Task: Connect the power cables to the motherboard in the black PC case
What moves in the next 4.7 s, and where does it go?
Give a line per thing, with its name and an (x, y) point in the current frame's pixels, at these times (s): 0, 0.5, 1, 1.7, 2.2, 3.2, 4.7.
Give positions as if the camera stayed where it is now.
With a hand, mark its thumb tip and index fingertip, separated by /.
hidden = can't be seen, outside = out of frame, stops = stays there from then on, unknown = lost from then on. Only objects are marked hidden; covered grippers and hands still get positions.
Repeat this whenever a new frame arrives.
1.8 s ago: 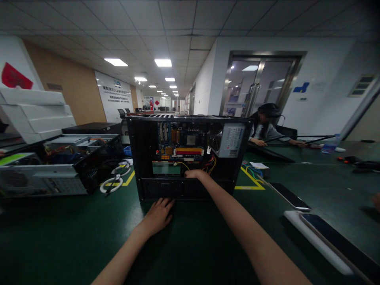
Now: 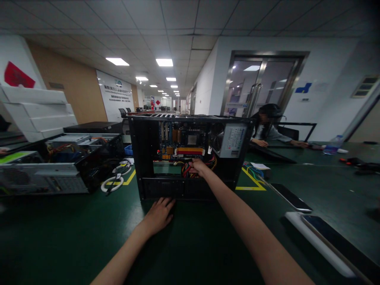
multicolored power cable bundle: (191, 169) (190, 170) (190, 169) (190, 169) (190, 169) (198, 168) (199, 167)
right hand: (189, 164)/(188, 162) (192, 164)/(192, 163) (193, 164)/(193, 163) (193, 162)/(193, 162) (192, 162)/(192, 163) (186, 179)/(186, 178) (190, 183)/(189, 184)

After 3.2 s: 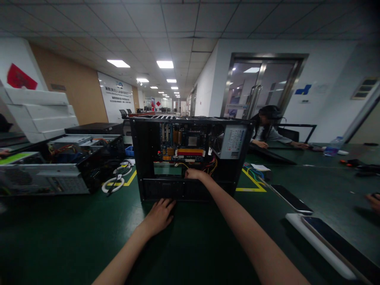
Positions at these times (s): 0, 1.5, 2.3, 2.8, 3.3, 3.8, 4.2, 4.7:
multicolored power cable bundle: (198, 169) (199, 168) (192, 171) stops
right hand: (187, 180)/(187, 179) (190, 184)/(189, 185) (184, 171)/(182, 170) (192, 167)/(192, 164) (193, 168)/(192, 165) (193, 167)/(192, 164) stops

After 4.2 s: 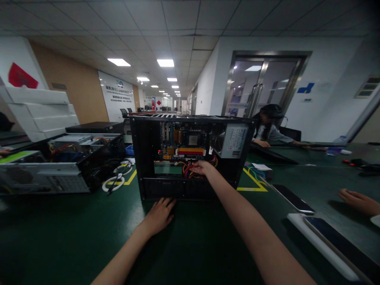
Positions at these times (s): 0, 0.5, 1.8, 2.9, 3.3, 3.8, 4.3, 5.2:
multicolored power cable bundle: (191, 169) (191, 169) (195, 168) (199, 168) (200, 168) (193, 170) stops
right hand: (193, 165)/(192, 163) (193, 164)/(193, 163) (187, 170)/(184, 171) (189, 184)/(187, 183) (189, 183)/(189, 183) (184, 173)/(185, 173) (190, 163)/(193, 161) (194, 164)/(194, 163)

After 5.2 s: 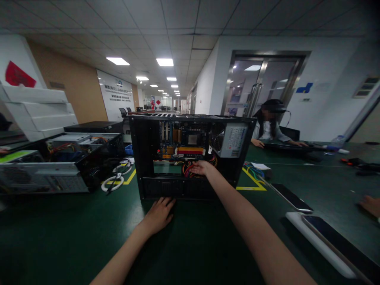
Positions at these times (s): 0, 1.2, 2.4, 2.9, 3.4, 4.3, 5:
multicolored power cable bundle: (191, 169) (190, 169) (190, 169) (195, 169) (200, 170) (200, 167) (196, 168)

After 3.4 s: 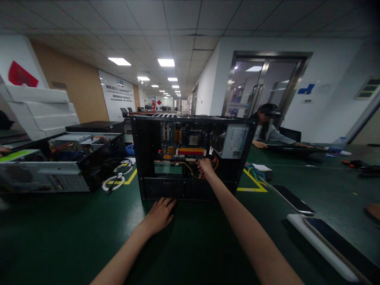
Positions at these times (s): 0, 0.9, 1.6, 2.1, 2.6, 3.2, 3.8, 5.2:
multicolored power cable bundle: (201, 170) (201, 168) (197, 169) (192, 170) (191, 170) (191, 170) (192, 169) (197, 171)
right hand: (198, 161)/(196, 164) (190, 184)/(189, 187) (186, 179)/(188, 178) (190, 163)/(193, 163) (194, 165)/(195, 164) (194, 164)/(194, 163) (194, 164)/(195, 162) (194, 167)/(195, 166)

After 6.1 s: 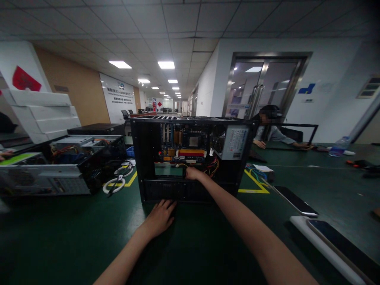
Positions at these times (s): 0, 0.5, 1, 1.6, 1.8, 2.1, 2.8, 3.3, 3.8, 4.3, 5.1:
multicolored power cable bundle: (200, 169) (200, 169) (200, 169) (193, 172) (193, 172) (193, 172) (192, 172) (192, 172) (192, 171) (192, 171) (197, 171)
right hand: (186, 180)/(186, 179) (189, 185)/(189, 187) (186, 182)/(186, 181) (193, 167)/(192, 166) (195, 170)/(193, 167) (194, 169)/(194, 166) stops

